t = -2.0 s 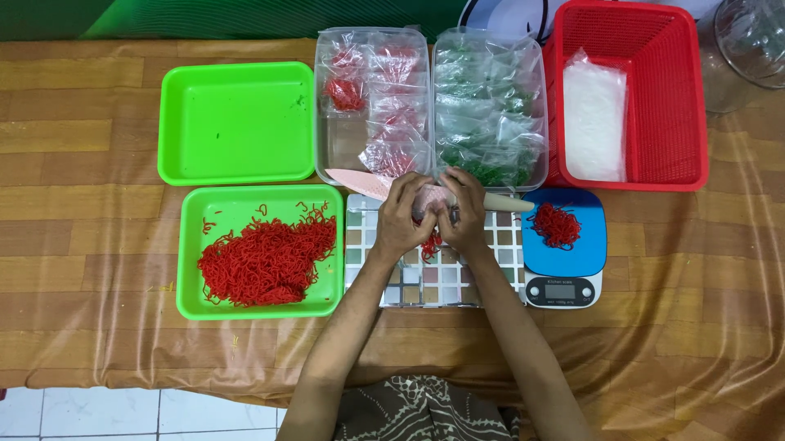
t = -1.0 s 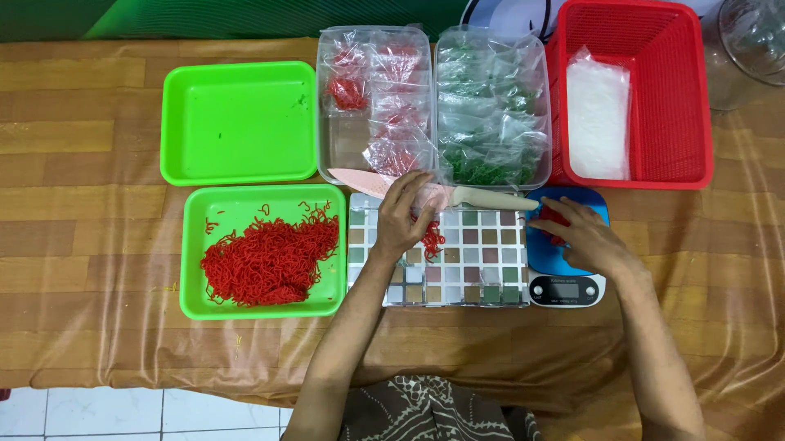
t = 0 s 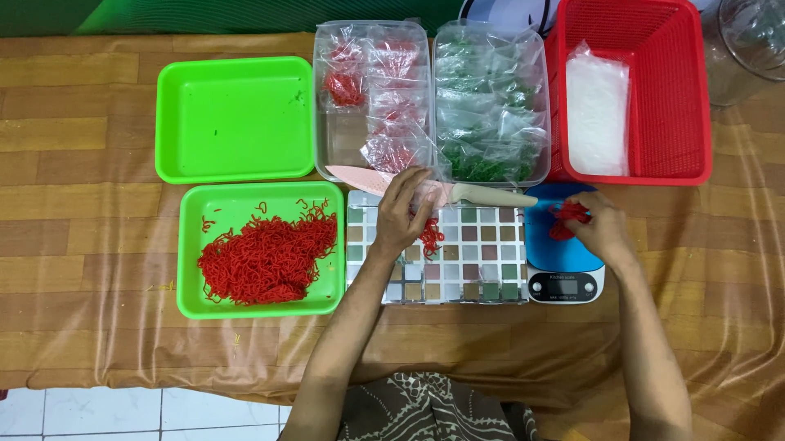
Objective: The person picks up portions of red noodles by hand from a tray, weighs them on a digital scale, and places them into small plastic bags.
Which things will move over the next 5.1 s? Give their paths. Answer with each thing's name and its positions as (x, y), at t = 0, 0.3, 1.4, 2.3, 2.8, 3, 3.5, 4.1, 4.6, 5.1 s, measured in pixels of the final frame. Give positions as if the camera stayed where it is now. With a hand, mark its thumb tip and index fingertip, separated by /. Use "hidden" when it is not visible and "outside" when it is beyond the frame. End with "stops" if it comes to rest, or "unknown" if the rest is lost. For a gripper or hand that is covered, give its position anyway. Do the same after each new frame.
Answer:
small clear plastic bag: (428, 195) (428, 195) (428, 196) (427, 196) (425, 196) (426, 196) (441, 198) stops
portion of red noodles: (568, 219) (567, 228) (564, 224) (565, 222) (588, 211) (578, 203) (498, 190) (461, 190) (457, 197) (450, 198)
left hand: (431, 194)/(427, 171) (432, 194)/(428, 170) (432, 195)/(427, 170) (431, 194)/(427, 170) (418, 192)/(421, 171) (421, 196)/(427, 169) (437, 214)/(441, 175) (453, 217)/(450, 179) (449, 220)/(444, 176) (447, 216)/(445, 171)
right hand: (569, 222)/(571, 200) (574, 236)/(563, 213) (568, 248)/(550, 214) (564, 236)/(562, 214) (580, 227)/(576, 207) (568, 218)/(565, 198) (486, 208)/(483, 185) (455, 205)/(455, 180) (457, 212)/(453, 180) (453, 213)/(451, 170)

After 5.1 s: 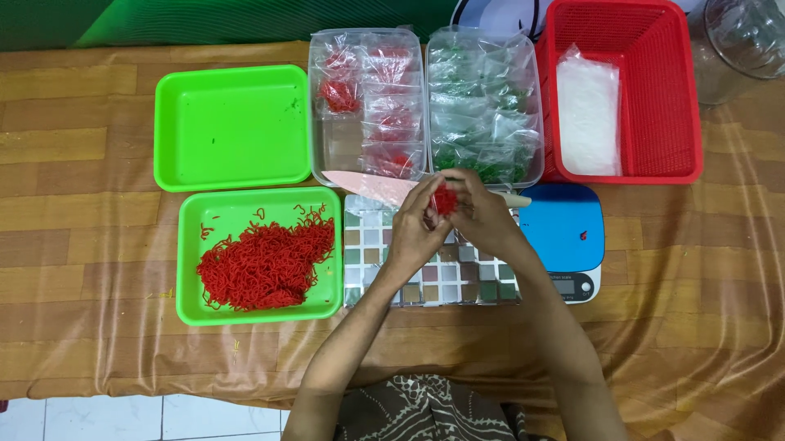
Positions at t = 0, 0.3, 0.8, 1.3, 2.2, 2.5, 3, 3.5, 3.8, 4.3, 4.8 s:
small clear plastic bag: (442, 205) (441, 204) (420, 192) (420, 193) (433, 203) (429, 206) (420, 204) (420, 218) (419, 215) (411, 201) (414, 206)
portion of red noodles: (444, 200) (442, 200) (421, 192) (421, 193) (433, 205) (428, 210) (420, 210) (419, 224) (416, 223) (406, 214) (413, 216)
left hand: (443, 218)/(439, 174) (445, 217)/(442, 174) (417, 207)/(411, 164) (417, 209)/(409, 168) (431, 223)/(437, 177) (424, 224)/(433, 181) (418, 230)/(413, 206) (411, 213)/(385, 207) (413, 215)/(405, 194) (398, 189)/(389, 181) (393, 199)/(396, 189)
right hand: (449, 215)/(446, 173) (449, 205)/(451, 170) (552, 208)/(551, 197) (581, 244)/(584, 231) (443, 215)/(441, 203) (457, 213)/(438, 200) (451, 201)/(447, 194) (446, 220)/(447, 205) (445, 213)/(453, 203) (431, 205)/(427, 200) (449, 191)/(442, 192)

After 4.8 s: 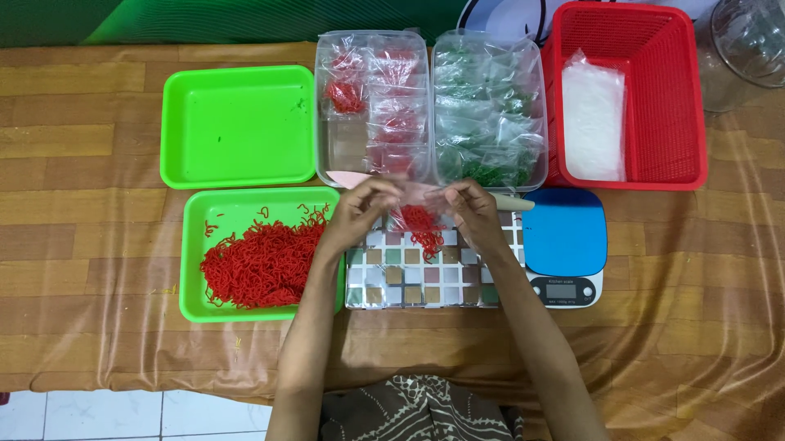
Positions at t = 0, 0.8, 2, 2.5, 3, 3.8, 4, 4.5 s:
left hand: (397, 201)/(399, 191) (401, 204)/(394, 175) (412, 229)/(412, 195) (402, 197)/(403, 189) (400, 203)/(400, 197) (406, 216)/(405, 198) (404, 216)/(408, 200) (405, 198)/(405, 194)
right hand: (452, 194)/(445, 195) (451, 198)/(462, 156) (467, 196)/(460, 193) (434, 235)/(437, 187) (434, 229)/(425, 209) (447, 219)/(449, 194) (450, 216)/(451, 193) (450, 198)/(453, 193)

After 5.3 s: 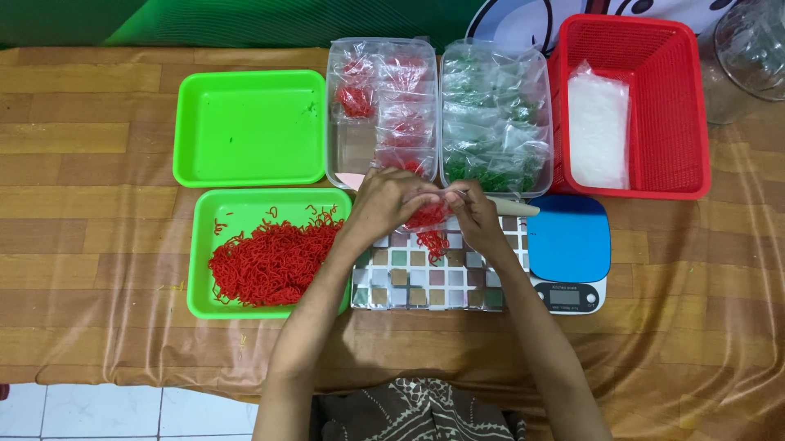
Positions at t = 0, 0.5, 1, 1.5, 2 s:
small clear plastic bag: (428, 211) (399, 170) (350, 128) (359, 118) (361, 116)
portion of red noodles: (428, 214) (399, 172) (350, 132) (358, 120) (362, 118)
left hand: (435, 205)/(434, 195) (401, 158)/(397, 157) (353, 113)/(357, 112) (342, 102)/(348, 97) (346, 103)/(352, 89)
right hand: (451, 197)/(449, 193) (467, 183)/(460, 173) (463, 193)/(457, 182) stops

